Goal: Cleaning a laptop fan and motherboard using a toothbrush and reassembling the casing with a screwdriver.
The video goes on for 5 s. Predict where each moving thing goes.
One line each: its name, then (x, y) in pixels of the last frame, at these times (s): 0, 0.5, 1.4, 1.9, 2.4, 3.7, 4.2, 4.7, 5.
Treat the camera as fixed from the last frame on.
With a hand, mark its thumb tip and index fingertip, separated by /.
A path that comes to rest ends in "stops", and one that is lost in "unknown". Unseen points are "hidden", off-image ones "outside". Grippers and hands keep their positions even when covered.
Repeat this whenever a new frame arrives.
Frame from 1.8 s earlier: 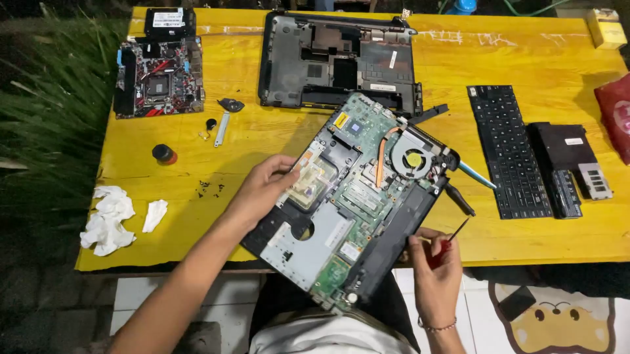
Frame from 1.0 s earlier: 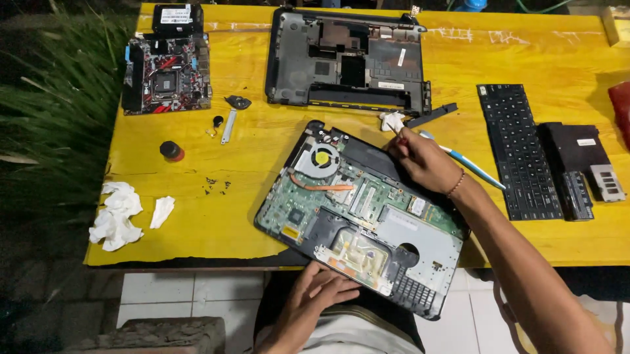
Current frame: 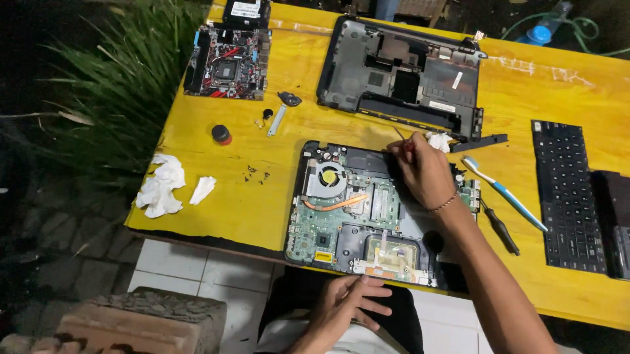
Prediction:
small red screwdriver: (403, 139) (434, 241) (509, 271) (494, 264) (491, 260) (385, 261) (497, 248) (490, 257) (490, 257)
left hand: (368, 272)/(384, 285) (359, 273)/(376, 282) (312, 155)/(295, 137) (323, 147)/(314, 132) (316, 168)/(304, 146) (316, 192)/(294, 161) (315, 189)/(292, 160) (315, 188)/(291, 160) (313, 192)/(290, 171)
right hand: (395, 153)/(411, 160) (423, 235)/(433, 252) (493, 252)/(489, 251) (474, 247)/(479, 244) (473, 246)/(476, 261) (368, 260)/(388, 267) (501, 259)/(494, 275) (453, 250)/(482, 243) (341, 278)/(380, 215)

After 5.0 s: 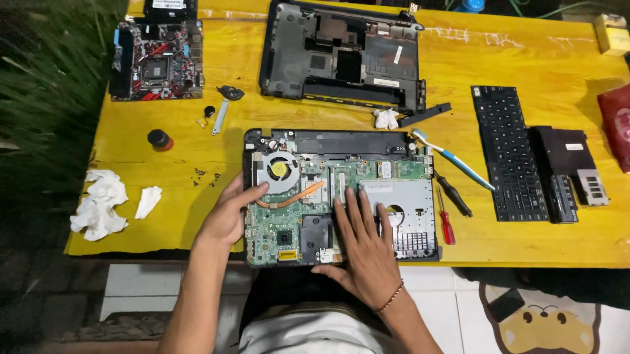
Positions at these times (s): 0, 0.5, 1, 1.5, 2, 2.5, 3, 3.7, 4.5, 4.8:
laptop top case with motherboard: (340, 198) (329, 207) (508, 171) (376, 188) (338, 209) (327, 213) (325, 208) (336, 205) (330, 207) (327, 208)
black-handled screwdriver: (451, 193) (451, 193) (451, 193) (451, 193) (451, 193) (451, 193) (451, 193) (451, 193) (469, 183) (443, 176)
left hand: (267, 188)/(244, 170) (201, 190)/(264, 182) (398, 234)/(407, 76) (255, 176)/(211, 139) (250, 212)/(240, 196) (243, 201)/(233, 189) (249, 193)/(243, 175) (323, 181)/(311, 145) (384, 173)/(374, 142) (380, 170)/(373, 143)
right hand: (308, 270)/(336, 201) (378, 238)/(351, 199) (406, 236)/(424, 219) (402, 222)/(375, 208) (365, 238)/(336, 224) (340, 252)/(326, 239) (341, 275)/(317, 281) (445, 217)/(467, 220) (482, 186)/(485, 188) (453, 175)/(458, 168)

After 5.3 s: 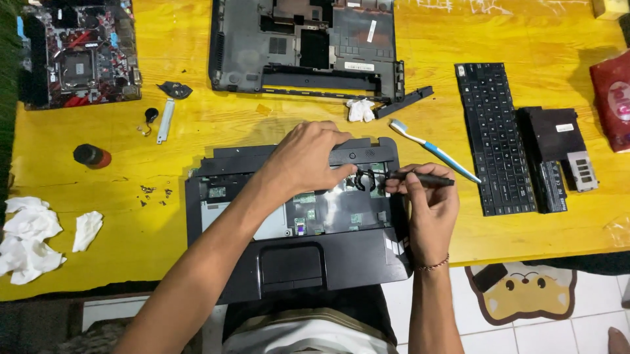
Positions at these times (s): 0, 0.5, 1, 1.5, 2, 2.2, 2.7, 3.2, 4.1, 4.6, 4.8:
black-handled screwdriver: (413, 177) (410, 171) (407, 159) (405, 159) (407, 161) (405, 161) (405, 163) (406, 161) (406, 162) (415, 163) (411, 168)
right hand: (412, 175)/(422, 170) (407, 168)/(414, 163) (402, 155)/(407, 153) (403, 154)/(405, 152) (405, 158)/(408, 153) (403, 158)/(407, 154) (406, 157)/(409, 155) (407, 157)/(409, 154) (407, 158)/(410, 153) (398, 168)/(414, 159) (402, 176)/(412, 162)

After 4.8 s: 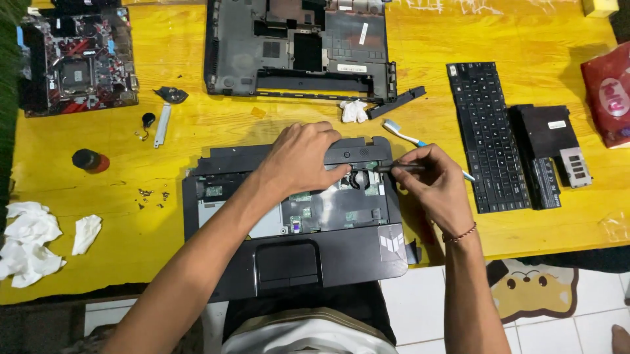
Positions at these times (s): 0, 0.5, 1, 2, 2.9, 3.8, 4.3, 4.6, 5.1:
left hand: (347, 166)/(339, 140) (347, 165)/(340, 139) (349, 166)/(339, 140) (349, 167)/(329, 150) stops
right hand: (395, 174)/(404, 160) (386, 171)/(388, 163) (386, 172)/(390, 165) (385, 170)/(390, 163) (387, 171)/(389, 164) (392, 173)/(394, 164) (391, 177)/(395, 169) stops

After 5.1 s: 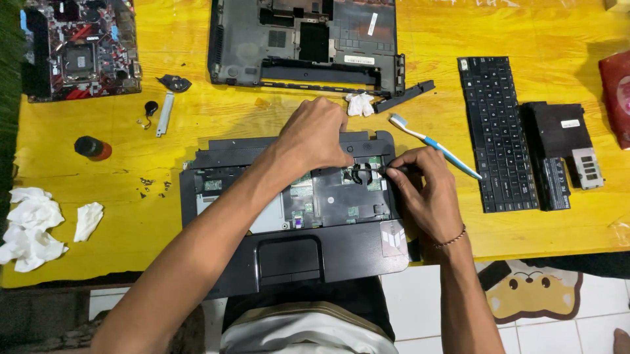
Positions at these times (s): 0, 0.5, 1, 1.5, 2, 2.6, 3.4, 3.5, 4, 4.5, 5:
black-handled screwdriver: (402, 169) (401, 168) (413, 170) (450, 194) stops
left hand: (346, 155)/(332, 146) (347, 154)/(328, 145) (346, 155)/(336, 147) (340, 143)/(333, 145) (346, 149)/(333, 144) (346, 152)/(331, 145) (346, 160)/(335, 148) (345, 163)/(334, 151) (345, 166)/(334, 153) (349, 163)/(333, 149) (352, 172)/(338, 144)
right hand: (389, 172)/(395, 166) (388, 169)/(393, 165) (402, 169)/(409, 164) (454, 194)/(460, 195) (452, 194)/(458, 195) stops

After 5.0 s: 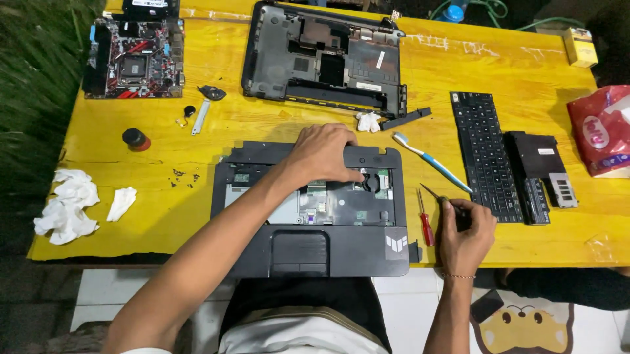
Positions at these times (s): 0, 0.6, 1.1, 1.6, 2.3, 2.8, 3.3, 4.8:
left hand: (364, 174)/(351, 151) (358, 176)/(361, 144) (355, 189)/(352, 186) (349, 191)/(358, 185) (362, 184)/(354, 181) (358, 179)/(351, 182) (352, 192)/(363, 187) (354, 201)/(360, 187)

